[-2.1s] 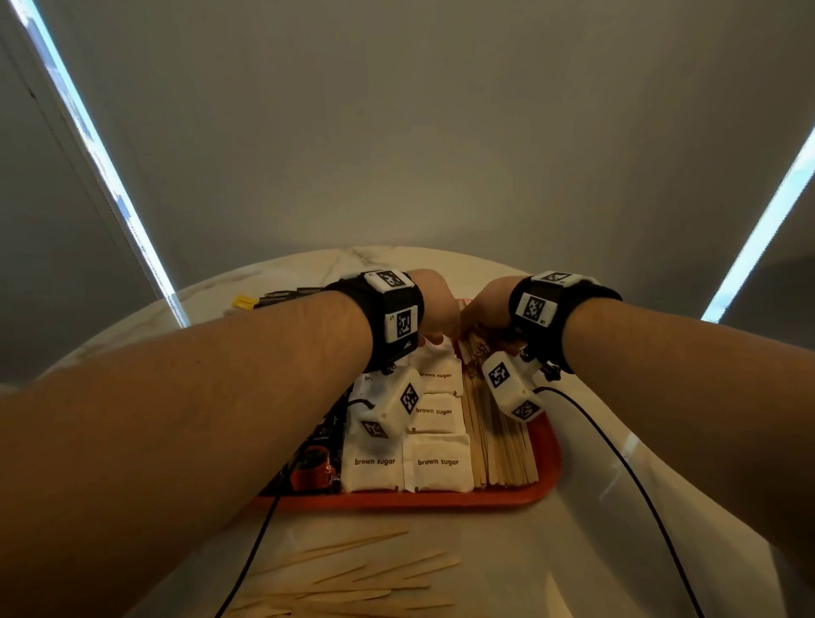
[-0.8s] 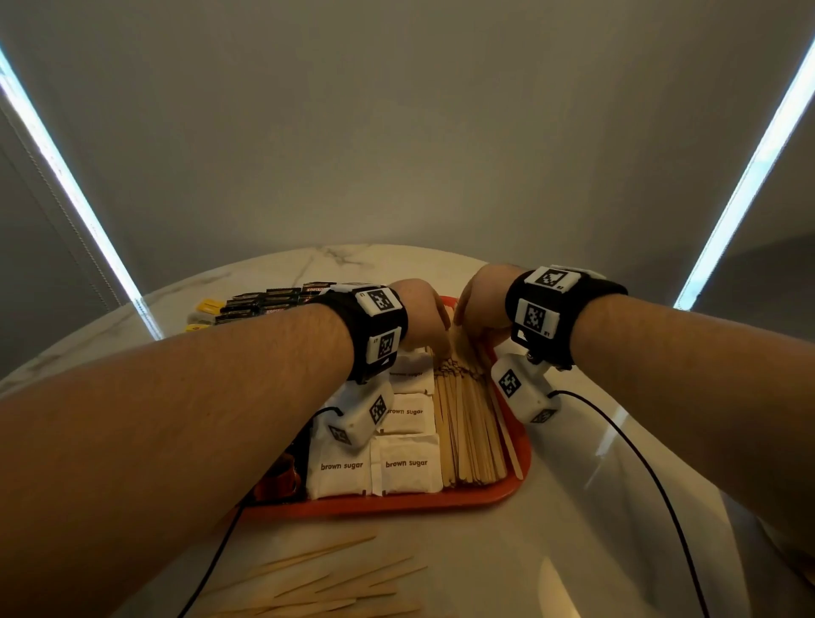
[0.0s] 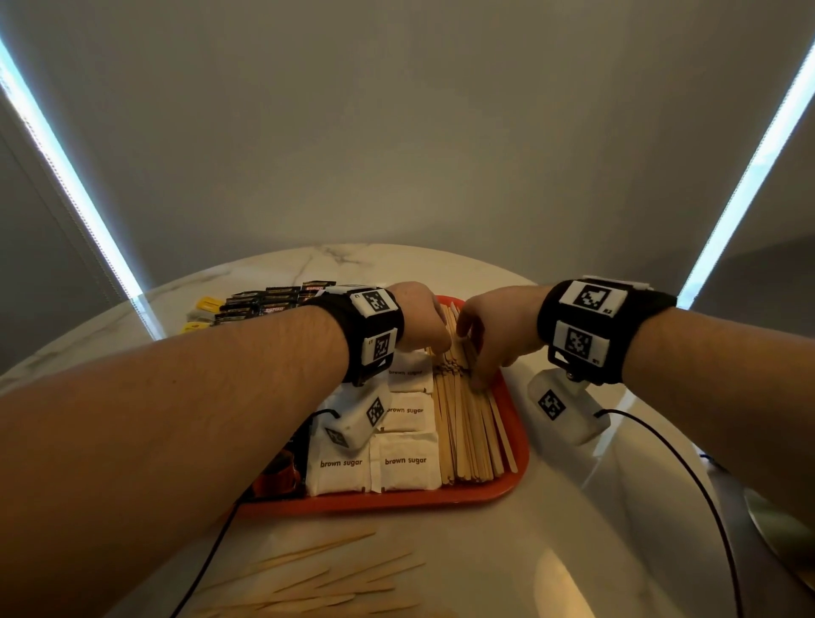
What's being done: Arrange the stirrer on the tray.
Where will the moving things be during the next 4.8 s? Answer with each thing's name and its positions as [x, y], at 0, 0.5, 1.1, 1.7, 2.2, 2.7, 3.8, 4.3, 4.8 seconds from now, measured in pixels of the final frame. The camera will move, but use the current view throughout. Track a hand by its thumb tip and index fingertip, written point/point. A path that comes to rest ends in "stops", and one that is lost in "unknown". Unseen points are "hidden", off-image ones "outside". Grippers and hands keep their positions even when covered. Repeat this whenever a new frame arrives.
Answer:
bundle of wooden stirrers: [312, 590] [312, 590] [312, 590] [287, 555] [284, 516] [301, 398] [327, 385] [327, 418] [313, 368]
left hand: [444, 345]/[440, 328] [437, 338]/[435, 324] [401, 382]/[408, 380] outside outside/[152, 613] [95, 537]/[92, 447] [77, 432]/[105, 244] [34, 375]/[131, 328] outside/[125, 336]
right hand: [468, 382]/[461, 338] [456, 337]/[448, 324] [500, 424]/[508, 411] outside/[266, 579] outside [208, 518]/[207, 531] [88, 475]/[117, 511] [95, 541]/[193, 515] outside/[66, 451]

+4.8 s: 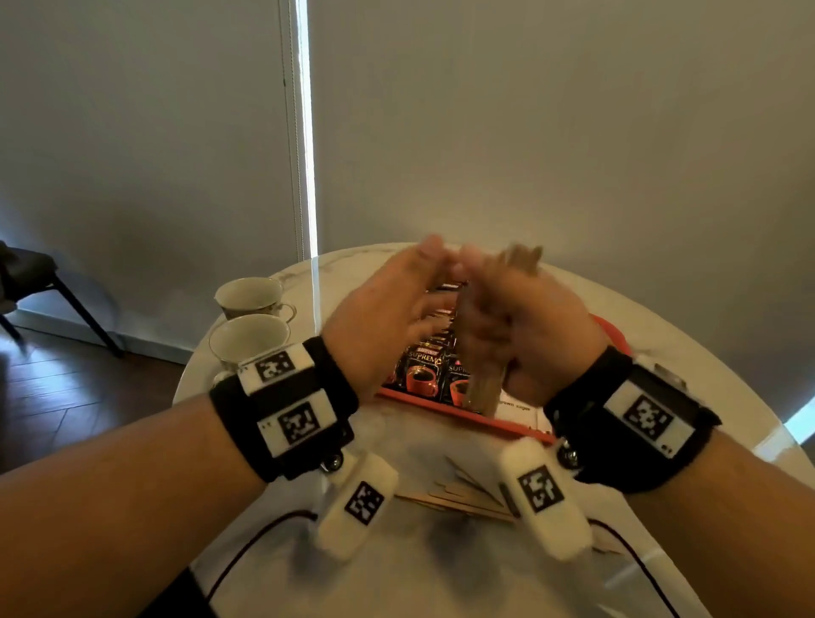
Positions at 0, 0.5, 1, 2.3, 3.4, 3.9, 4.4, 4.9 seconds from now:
bundle of wooden stirrers: [494, 334] [447, 322] [371, 366] [393, 392] [352, 404] [346, 409] [343, 402] [344, 378]
left hand: [435, 234]/[464, 266] [397, 261]/[461, 299] [370, 316]/[372, 347] [425, 313]/[434, 351] [398, 357]/[395, 357] [393, 360]/[387, 367] [366, 346]/[372, 373] [364, 311]/[370, 340]
right hand: [478, 254]/[496, 308] [387, 317]/[406, 339] [428, 486]/[447, 455] [404, 385]/[407, 367] [453, 490]/[471, 463] [432, 434]/[437, 429] [394, 433]/[404, 427] [432, 433]/[436, 436]

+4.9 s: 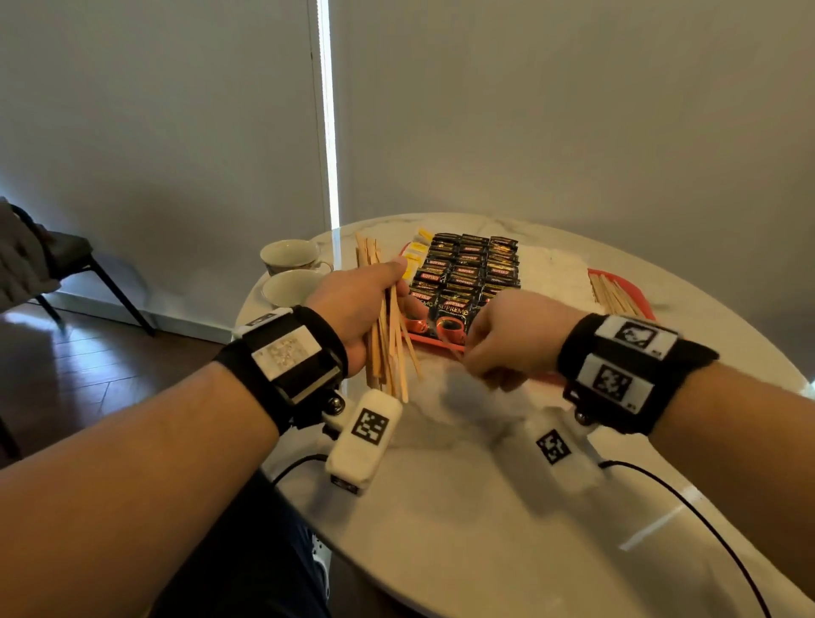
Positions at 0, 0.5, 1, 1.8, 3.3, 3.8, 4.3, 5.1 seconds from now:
bundle of wooden stirrers: [383, 321] [448, 281] [484, 169] [516, 139] [535, 174] [525, 157] [515, 138] [505, 158]
left hand: [402, 258]/[407, 284] [480, 207]/[466, 250] [491, 108]/[485, 134] [554, 115]/[534, 135] [568, 127]/[536, 145] unknown
right hand: [465, 366]/[468, 369] [470, 296]/[464, 294] [539, 191]/[487, 218] [545, 142]/[489, 169] [523, 168]/[505, 190] unknown

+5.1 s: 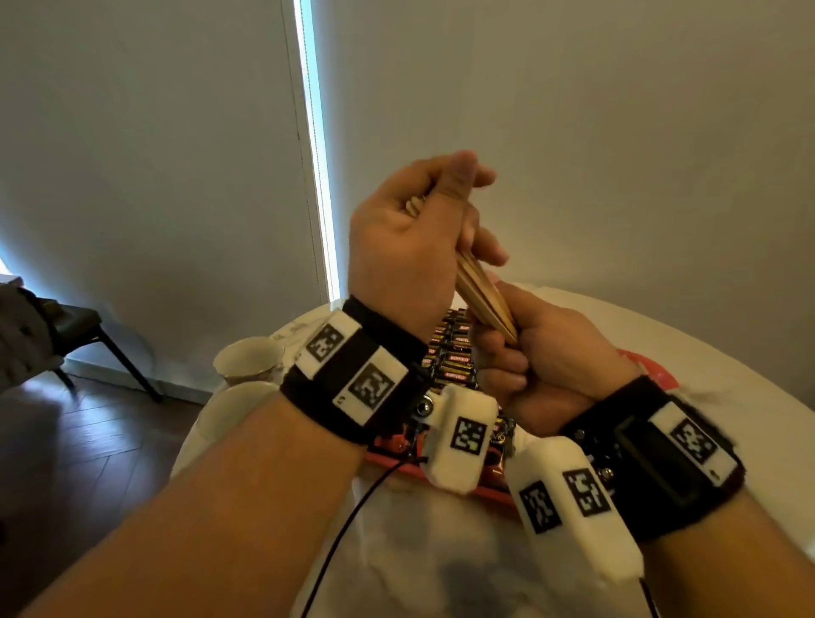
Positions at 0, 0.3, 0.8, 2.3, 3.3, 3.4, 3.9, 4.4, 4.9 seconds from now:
bundle of wooden stirrers: [469, 274] [503, 316] [588, 362] [649, 455] [533, 344] stops
red tray with sachets: [490, 395] [490, 395] [490, 395] [490, 395] [490, 395] [490, 395] [527, 402] [519, 403] [475, 348]
left hand: [462, 166]/[484, 190] [512, 222]/[535, 226] [630, 289]/[647, 289] [664, 489]/[664, 452] [663, 489]/[649, 433] [655, 477]/[642, 428] [571, 483]/[574, 467] [515, 500]/[512, 486] [457, 395]/[461, 397]
right hand: [480, 279]/[471, 311] [528, 277]/[523, 308] [594, 390]/[606, 382] [697, 459]/[710, 458] [722, 468]/[719, 467] [729, 454]/[717, 457] [741, 473]/[709, 460] [720, 499]/[702, 475] [625, 383]/[621, 391]

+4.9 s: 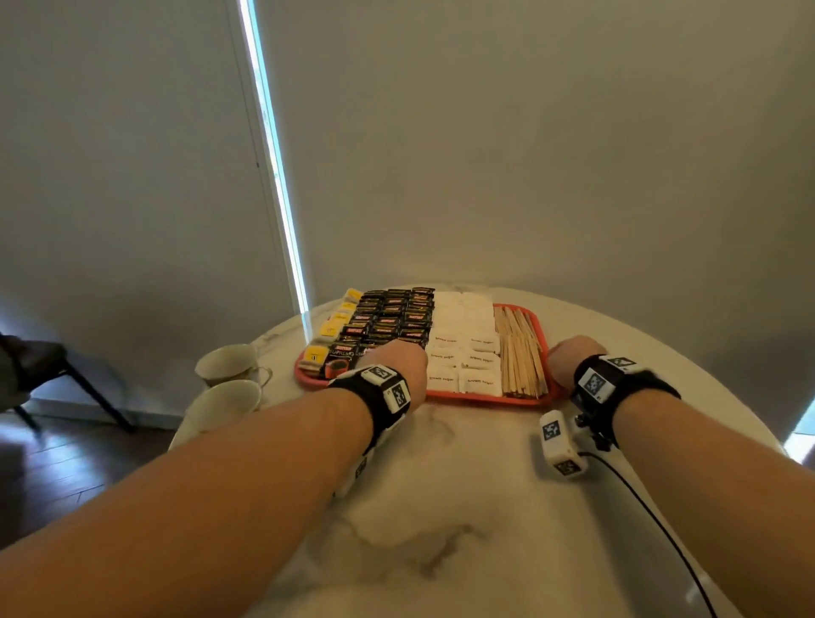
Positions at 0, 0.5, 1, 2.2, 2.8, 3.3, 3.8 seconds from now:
red tray with sachets: [429, 342] [397, 330] stops
white patterned teacup: [224, 406] [224, 406] [224, 406] [225, 422] [202, 428] [474, 361] [549, 322]
white patterned teacup: [228, 366] [228, 366] [228, 366] [226, 368] [261, 364] [554, 348] [618, 326]
left hand: [413, 380]/[417, 381] [385, 366]/[381, 366] [377, 359]/[374, 361] [200, 451]/[177, 458] [154, 413]/[150, 434] [457, 356]/[467, 369] [560, 339]/[571, 342]
right hand: [550, 357]/[550, 366] [504, 339]/[502, 345] [495, 354]/[500, 349] [254, 364]/[261, 372] [291, 365]/[285, 379] [572, 365]/[560, 373] [620, 334]/[612, 347]

